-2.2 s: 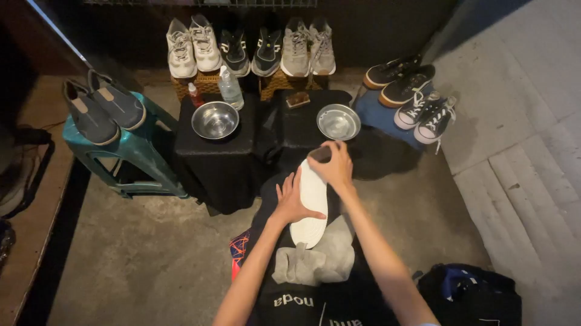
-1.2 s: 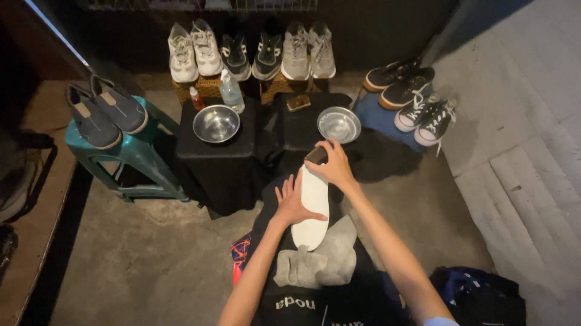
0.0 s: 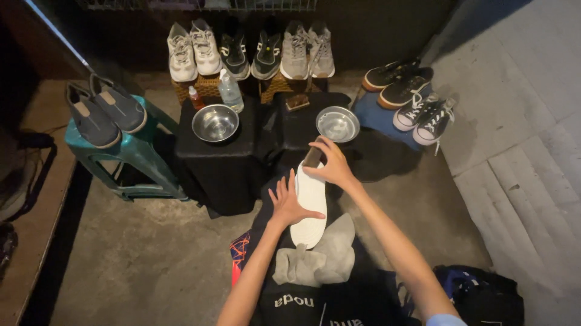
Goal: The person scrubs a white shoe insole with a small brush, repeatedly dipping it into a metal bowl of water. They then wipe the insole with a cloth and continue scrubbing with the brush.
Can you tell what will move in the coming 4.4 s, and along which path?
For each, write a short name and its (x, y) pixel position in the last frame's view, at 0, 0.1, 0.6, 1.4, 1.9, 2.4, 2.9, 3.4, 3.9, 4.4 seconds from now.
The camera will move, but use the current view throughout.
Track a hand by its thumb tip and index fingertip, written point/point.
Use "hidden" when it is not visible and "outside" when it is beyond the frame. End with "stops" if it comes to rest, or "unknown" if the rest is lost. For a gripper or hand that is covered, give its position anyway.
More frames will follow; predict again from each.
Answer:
small dark wooden brush: (313, 158) (312, 163) (306, 163) (313, 190) (312, 183) (304, 165) (318, 155) (320, 171) (328, 199) (323, 166)
right hand: (303, 171)/(310, 143) (300, 178)/(306, 149) (299, 177)/(301, 149) (307, 208)/(307, 178) (304, 200)/(308, 171) (293, 180)/(300, 152) (306, 167)/(316, 144) (309, 184)/(318, 159) (317, 212)/(327, 186) (311, 177)/(321, 155)

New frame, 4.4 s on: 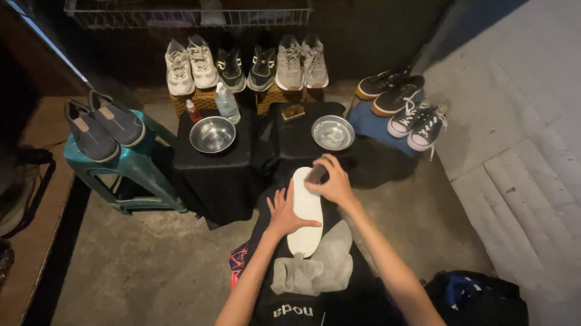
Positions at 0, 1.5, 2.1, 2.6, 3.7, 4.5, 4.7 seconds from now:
small dark wooden brush: (317, 175) (318, 183) (316, 167) (319, 173) (320, 207) (318, 208) (317, 171)
right hand: (305, 186)/(314, 164) (306, 198)/(316, 173) (304, 178)/(314, 156) (308, 184)/(316, 161) (312, 227)/(315, 197) (313, 228)/(314, 198) (306, 184)/(313, 160)

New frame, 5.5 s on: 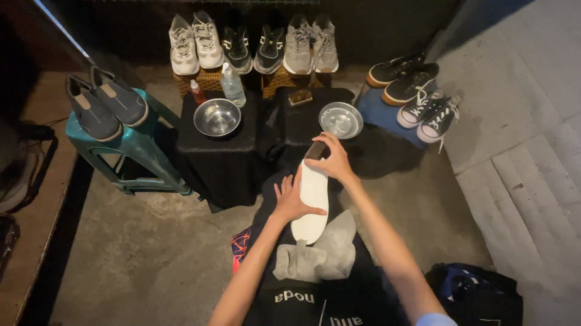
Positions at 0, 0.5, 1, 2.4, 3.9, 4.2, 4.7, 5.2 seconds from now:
small dark wooden brush: (316, 151) (315, 152) (311, 162) (306, 188) (310, 196) (315, 162) (311, 160) (309, 156)
left hand: (325, 213)/(300, 166) (325, 215)/(300, 167) (326, 215)/(301, 171) (315, 214)/(299, 167) (313, 214)/(299, 169) (321, 215)/(302, 170) stops
right hand: (305, 164)/(313, 139) (306, 168)/(312, 137) (304, 181)/(305, 144) (307, 207)/(300, 172) (308, 215)/(304, 181) (306, 176)/(313, 143) (302, 178)/(310, 144) (302, 174)/(307, 139)

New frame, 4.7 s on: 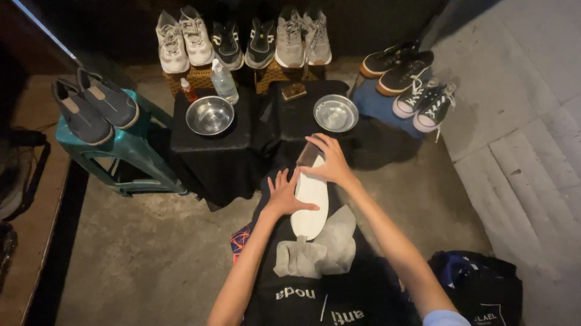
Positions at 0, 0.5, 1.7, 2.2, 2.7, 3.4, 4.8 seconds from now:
small dark wooden brush: (309, 155) (306, 150) (307, 149) (313, 148) (311, 175) (307, 162) (308, 148)
right hand: (300, 173)/(306, 139) (300, 169)/(303, 134) (299, 167)/(305, 134) (304, 165)/(311, 132) (304, 193)/(308, 159) (301, 180)/(302, 145) (300, 166)/(305, 133)

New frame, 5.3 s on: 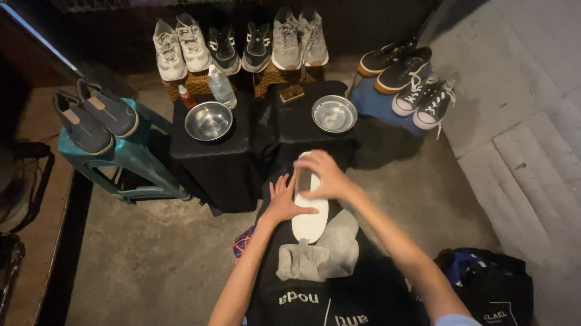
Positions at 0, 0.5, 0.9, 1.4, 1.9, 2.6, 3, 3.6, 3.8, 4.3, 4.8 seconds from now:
small dark wooden brush: (303, 179) (306, 196) (307, 179) (302, 163) (301, 147) (314, 145) (313, 161) (312, 160) (311, 164) (316, 147) (315, 152)
right hand: (302, 198)/(296, 164) (306, 217)/(299, 182) (303, 199)/(302, 165) (296, 183)/(295, 147) (294, 164)/(297, 133) (301, 158)/(314, 131) (304, 180)/(308, 143) (308, 178)/(304, 143) (309, 182)/(303, 147) (308, 167)/(310, 134) (310, 171)/(308, 138)

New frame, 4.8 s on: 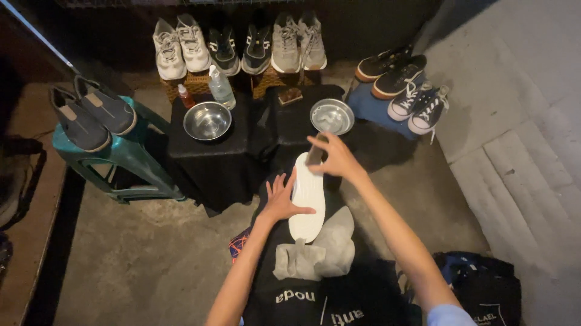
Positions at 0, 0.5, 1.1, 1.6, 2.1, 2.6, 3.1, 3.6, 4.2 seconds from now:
small dark wooden brush: (315, 154) (314, 165) (320, 163) (323, 188) (319, 199) (309, 176) (309, 178) (304, 182) (303, 196)
right hand: (310, 173)/(308, 139) (309, 184)/(305, 151) (315, 181)/(312, 147) (320, 208)/(313, 175) (316, 220)/(310, 187) (304, 196)/(304, 166) (305, 196)/(304, 168) (300, 199)/(299, 171) (300, 216)/(295, 184)

